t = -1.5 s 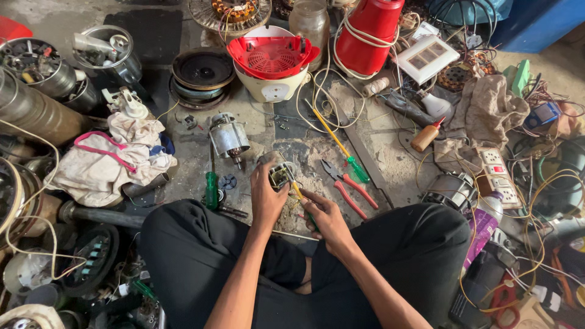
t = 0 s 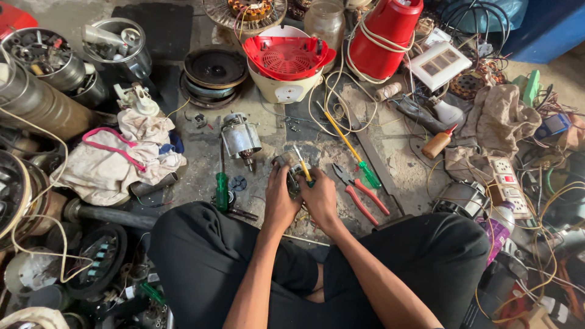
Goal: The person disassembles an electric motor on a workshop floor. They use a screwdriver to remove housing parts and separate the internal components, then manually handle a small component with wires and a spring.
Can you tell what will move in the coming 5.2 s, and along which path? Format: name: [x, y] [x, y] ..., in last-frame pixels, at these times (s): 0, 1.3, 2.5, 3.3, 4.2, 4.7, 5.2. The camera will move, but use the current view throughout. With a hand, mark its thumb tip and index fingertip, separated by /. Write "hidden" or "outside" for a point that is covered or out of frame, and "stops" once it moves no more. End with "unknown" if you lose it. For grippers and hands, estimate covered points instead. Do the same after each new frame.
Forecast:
short yellow-shaft screwdriver with green handle: [306, 172] [313, 201] [312, 201] [309, 204] [313, 202] [311, 199] [310, 197]
left hand: [302, 192]/[288, 164] [310, 186]/[290, 162] [311, 186]/[291, 164] [310, 185]/[292, 165] [298, 177]/[294, 164] stops
right hand: [299, 176]/[310, 169] [310, 207]/[314, 192] stops

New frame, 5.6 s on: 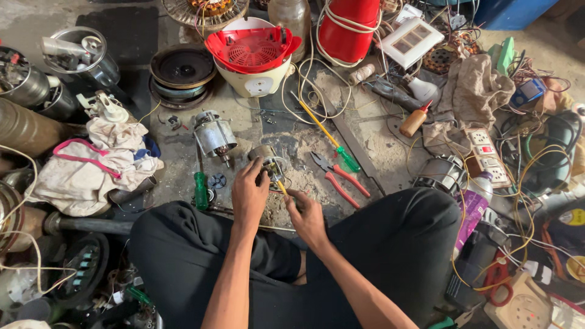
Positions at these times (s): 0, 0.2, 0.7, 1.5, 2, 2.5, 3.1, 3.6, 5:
short yellow-shaft screwdriver with green handle: [285, 192] [286, 196] [284, 188] [279, 188] [275, 182] [269, 164] [264, 161] [261, 161] [280, 161]
right hand: [286, 198]/[286, 194] [285, 203]/[286, 191] [279, 192]/[284, 191] [279, 189]/[281, 190] [276, 186]/[279, 185] [275, 171]/[272, 162] [275, 170]/[271, 162] [277, 168]/[274, 162] [288, 162]/[275, 155]

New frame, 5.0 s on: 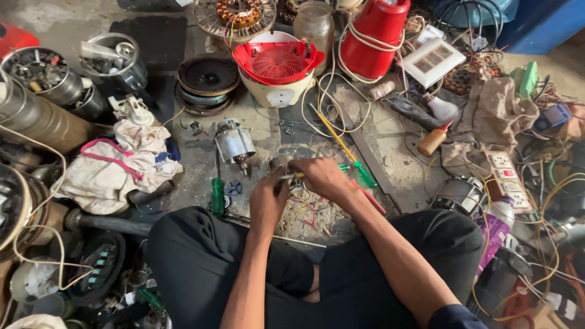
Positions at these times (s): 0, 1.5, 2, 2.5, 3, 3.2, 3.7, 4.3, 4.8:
short yellow-shaft screwdriver with green handle: [302, 175] [303, 200] stops
dark burnt wire coil: hidden hidden hidden hidden [281, 172] [277, 174] [266, 171] [259, 167] [269, 167]
left hand: [285, 182]/[282, 167] [265, 173]/[266, 181] [282, 168]/[277, 185] [304, 187]/[292, 167] [309, 186]/[274, 152] [307, 187]/[267, 154] [305, 183]/[266, 154] [281, 178]/[268, 158] [286, 178]/[278, 161]
right hand: [305, 174]/[292, 166] [335, 165]/[337, 165] [303, 179]/[301, 175] [315, 193]/[308, 181] [330, 176]/[327, 163] [330, 176]/[327, 165] [324, 175]/[321, 169] [326, 168]/[321, 166] [323, 168]/[310, 168]

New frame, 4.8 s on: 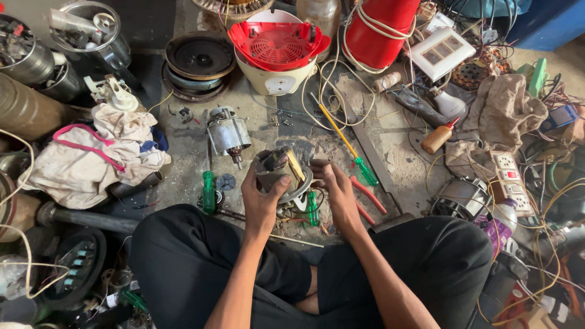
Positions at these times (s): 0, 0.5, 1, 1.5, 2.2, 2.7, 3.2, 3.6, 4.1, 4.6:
motor stator with metal bracket and wires: [282, 173] [297, 182] [298, 189] [291, 194] stops
dark burnt wire coil: [269, 164] [287, 173] [284, 183] [271, 186] [274, 183] stops
left hand: [288, 178]/[279, 156] [311, 194]/[294, 158] [285, 171]/[285, 155] [257, 159]/[271, 167] [263, 162]/[273, 164] [264, 163]/[273, 160] [265, 162]/[274, 160] [266, 163]/[274, 161] [277, 166]/[275, 160] [276, 166]/[275, 171]
right hand: [327, 165]/[312, 164] [302, 213]/[314, 169] [289, 219]/[306, 168] [288, 222]/[305, 173] [287, 216]/[306, 173] [286, 214]/[304, 173] [286, 213]/[304, 173] [285, 214]/[304, 173] [285, 214]/[305, 173] [281, 218]/[299, 175]

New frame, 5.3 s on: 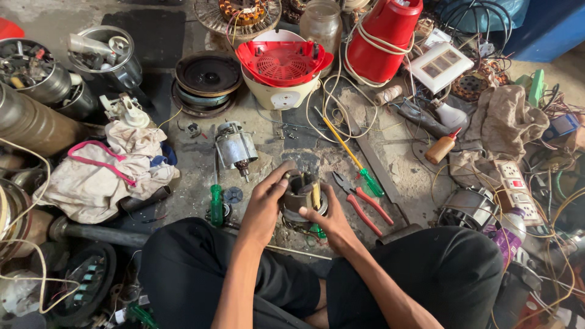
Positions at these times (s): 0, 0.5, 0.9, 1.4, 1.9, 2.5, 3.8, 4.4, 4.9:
motor stator with metal bracket and wires: [303, 195] [296, 202] [302, 199] [300, 201] [304, 193] [310, 156] stops
silver cylindrical motor housing: [236, 147] [236, 147] [236, 147] [236, 147] [236, 147] [236, 147] [263, 157] [276, 175] [289, 180]
motor rotor with shaft and fan: [242, 167] [242, 167] [242, 167] [242, 167] [242, 167] [242, 167] [257, 143] [269, 162] [285, 166]
dark burnt wire coil: [291, 181] [282, 194] [287, 192] [284, 190] [266, 196] [229, 197] hidden hidden hidden
left hand: [286, 181]/[293, 165] [278, 178]/[280, 169] [301, 189]/[299, 180] [278, 173]/[288, 194] [251, 176]/[262, 185] [211, 182]/[214, 183] [283, 170]/[233, 133] [277, 189]/[252, 153] [293, 192]/[268, 155]
right hand: [303, 212]/[315, 185] [289, 223]/[308, 188] [293, 217]/[312, 184] [290, 221]/[312, 182] [294, 213]/[320, 181] [306, 174]/[322, 140] [289, 183]/[289, 169] [293, 200]/[293, 201] [302, 200]/[299, 198]

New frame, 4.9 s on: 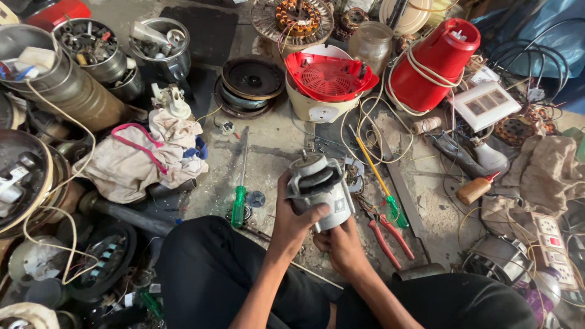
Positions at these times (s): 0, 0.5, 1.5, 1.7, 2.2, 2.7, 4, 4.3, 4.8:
silver cylindrical motor housing: [321, 195] [330, 197] [315, 192] [305, 188] [303, 185] [226, 154] [299, 151] stops
motor rotor with shaft and fan: [315, 178] [326, 182] [312, 179] [311, 198] [316, 203] [318, 215] [381, 223] [378, 222] [367, 196]
left hand: [324, 208]/[302, 165] [335, 213]/[313, 165] [312, 191]/[296, 163] [307, 182]/[280, 172] [297, 186]/[282, 166] [233, 148]/[197, 145] [307, 190]/[287, 165] [306, 181]/[291, 162] [361, 205]/[379, 176]
right hand: [326, 215]/[323, 213] [337, 218]/[331, 217] [326, 211]/[320, 215] [305, 215]/[314, 203] [311, 215]/[310, 215] [318, 233]/[318, 226] [406, 227]/[365, 232] [404, 223]/[363, 231] [397, 188]/[350, 221]

